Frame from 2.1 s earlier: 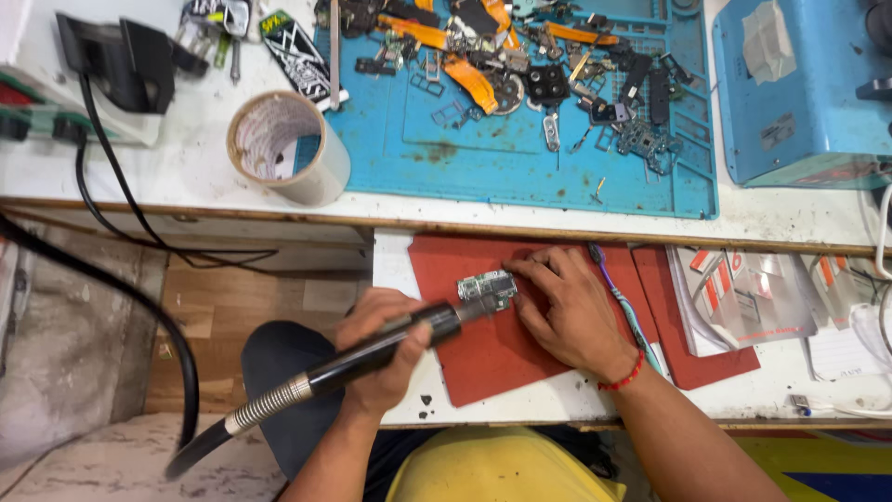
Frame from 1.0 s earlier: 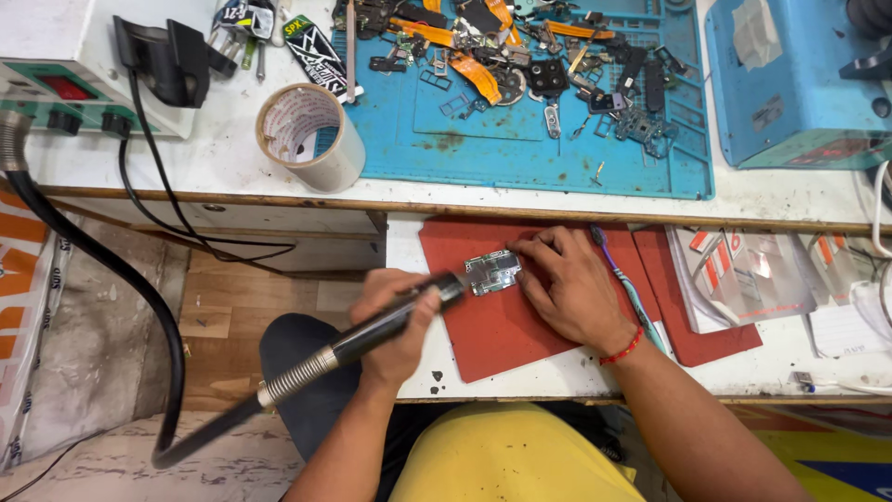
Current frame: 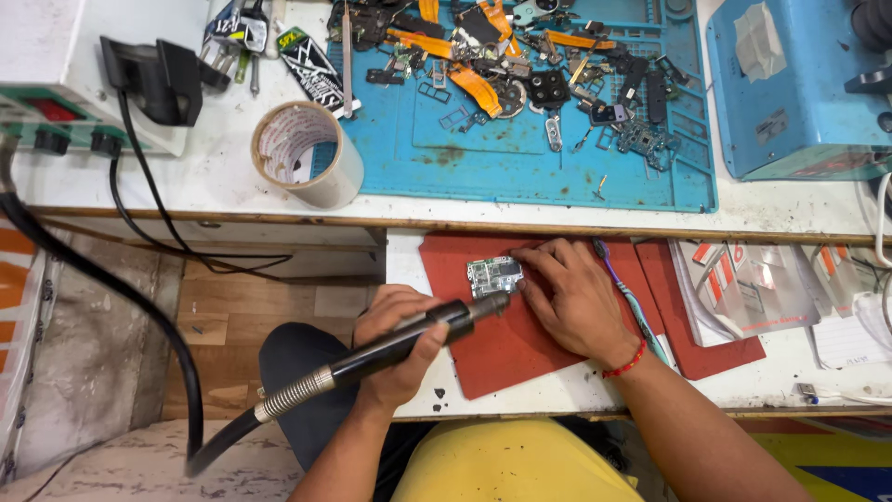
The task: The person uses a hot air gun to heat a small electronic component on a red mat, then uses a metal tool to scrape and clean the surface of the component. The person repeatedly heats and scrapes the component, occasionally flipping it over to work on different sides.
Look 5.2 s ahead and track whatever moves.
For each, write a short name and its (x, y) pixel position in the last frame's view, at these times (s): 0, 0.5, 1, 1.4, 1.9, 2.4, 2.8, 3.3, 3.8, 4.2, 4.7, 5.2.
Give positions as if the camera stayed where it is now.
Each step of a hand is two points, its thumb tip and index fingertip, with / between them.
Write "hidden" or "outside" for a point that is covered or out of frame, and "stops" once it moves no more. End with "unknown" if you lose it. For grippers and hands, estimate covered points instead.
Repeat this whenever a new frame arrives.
black hot air gun: (393, 347) (383, 342) (387, 336) (393, 347) (386, 338) (375, 333) (379, 340) (378, 334) (381, 336) (384, 333) (383, 335) (393, 340)
left hand: (445, 330)/(438, 312) (433, 313)/(423, 297) (434, 314)/(423, 298) (446, 324)/(431, 305) (434, 308)/(424, 291) (417, 298)/(406, 282) (433, 311)/(417, 290) (422, 301)/(409, 286) (431, 308)/(419, 291) (432, 305)/(419, 287) (433, 308)/(422, 290) (447, 324)/(437, 304)

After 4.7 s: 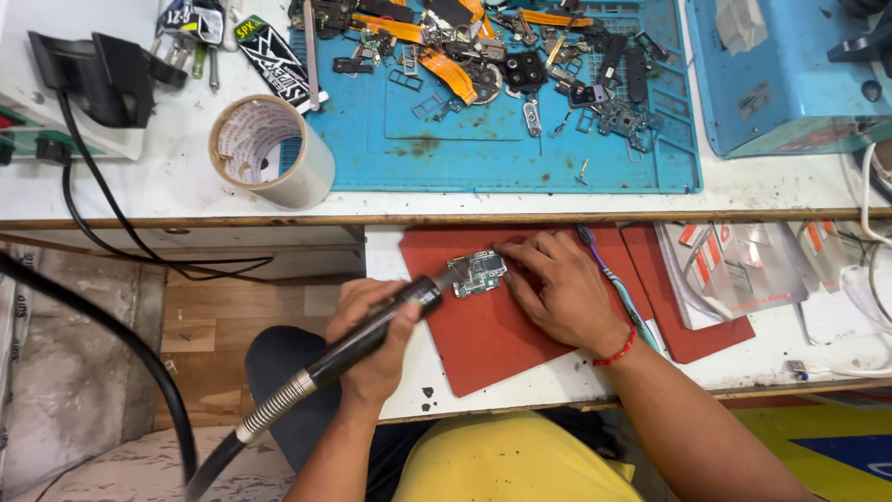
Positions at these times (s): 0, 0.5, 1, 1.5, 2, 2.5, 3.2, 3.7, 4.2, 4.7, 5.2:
black hot air gun: (367, 336) (376, 341) (380, 346) (379, 349) (371, 347) (354, 333) (355, 345) (361, 339) (377, 354) (377, 353) (371, 343)
left hand: (416, 306)/(404, 288) (431, 321)/(420, 301) (433, 328)/(422, 305) (434, 325)/(420, 306) (427, 320)/(409, 310) (407, 304)/(396, 292) (409, 316)/(399, 298) (415, 312)/(402, 292) (428, 328)/(419, 308) (430, 325)/(414, 300) (427, 321)/(410, 301)

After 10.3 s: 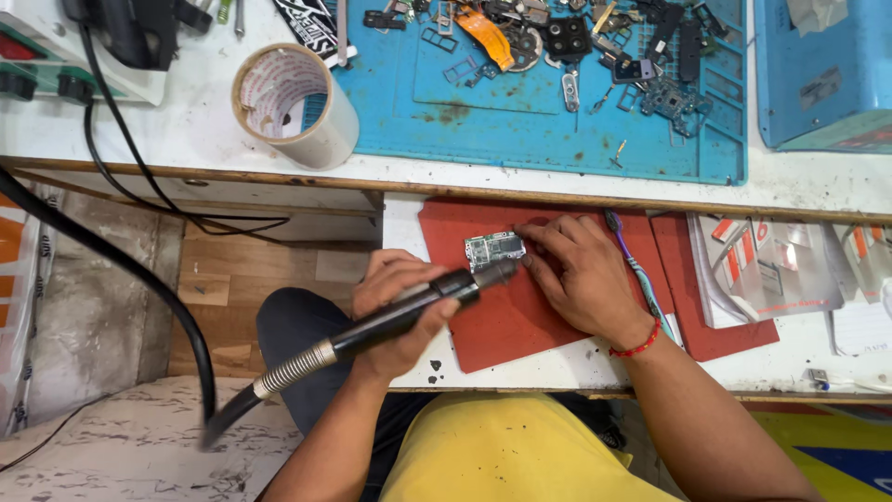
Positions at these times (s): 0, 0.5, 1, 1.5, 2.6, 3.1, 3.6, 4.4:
black hot air gun: (396, 319) (393, 316) (396, 322) (394, 320) (388, 312) (381, 311) (381, 308) (375, 303)
left hand: (450, 294)/(437, 272) (449, 292)/(437, 270) (453, 301)/(440, 275) (448, 296)/(436, 280) (440, 288)/(428, 270) (441, 290)/(430, 269) (442, 291)/(430, 275) (427, 270)/(416, 253)

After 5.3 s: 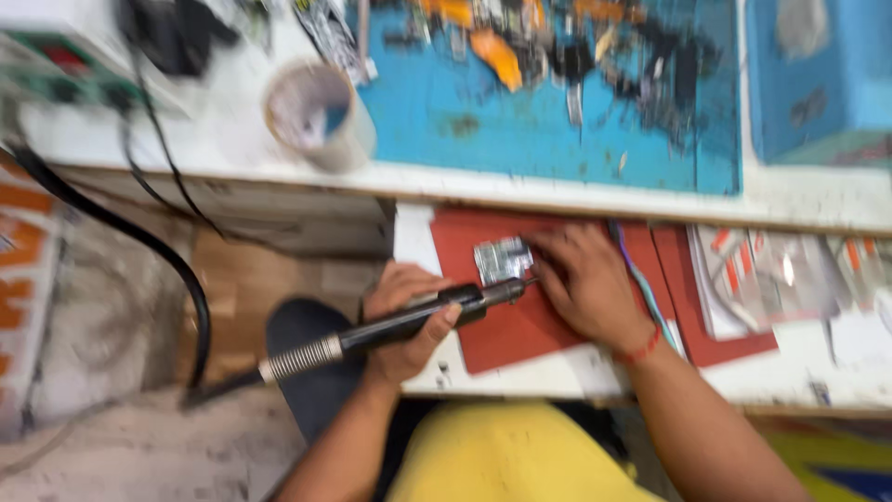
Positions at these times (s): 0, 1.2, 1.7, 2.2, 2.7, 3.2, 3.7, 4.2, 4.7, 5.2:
left hand: (454, 308)/(442, 285) (443, 293)/(434, 278) (439, 300)/(430, 285) (450, 305)/(438, 287) (450, 306)/(440, 287) (459, 306)/(446, 284) stops

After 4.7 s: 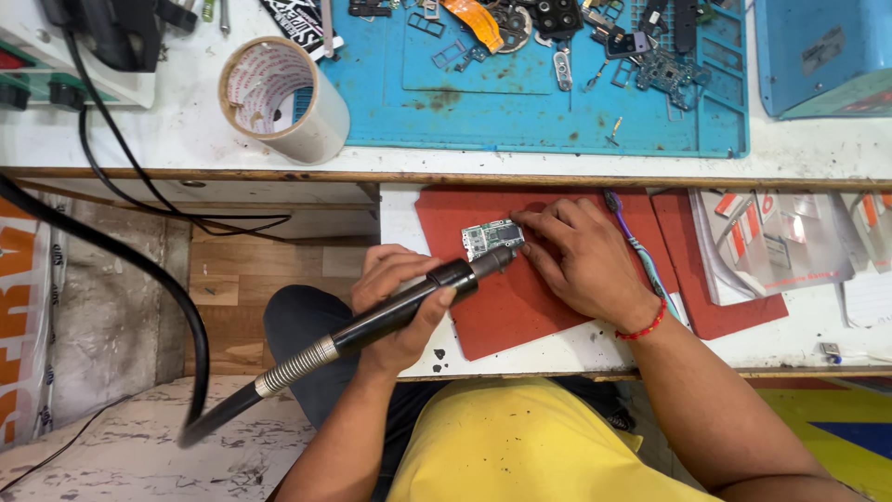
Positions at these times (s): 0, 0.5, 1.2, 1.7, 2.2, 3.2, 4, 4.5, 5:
black hot air gun: (396, 312) (395, 315) (395, 320) (395, 315) (391, 316) (378, 301) (375, 298) (388, 310) (392, 312)
left hand: (449, 285)/(433, 265) (449, 288)/(433, 265) (442, 296)/(436, 280) (442, 287)/(435, 271) (442, 289)/(430, 268) (430, 286)/(422, 271) (428, 278)/(414, 265) (443, 290)/(429, 270) (445, 288)/(432, 264)

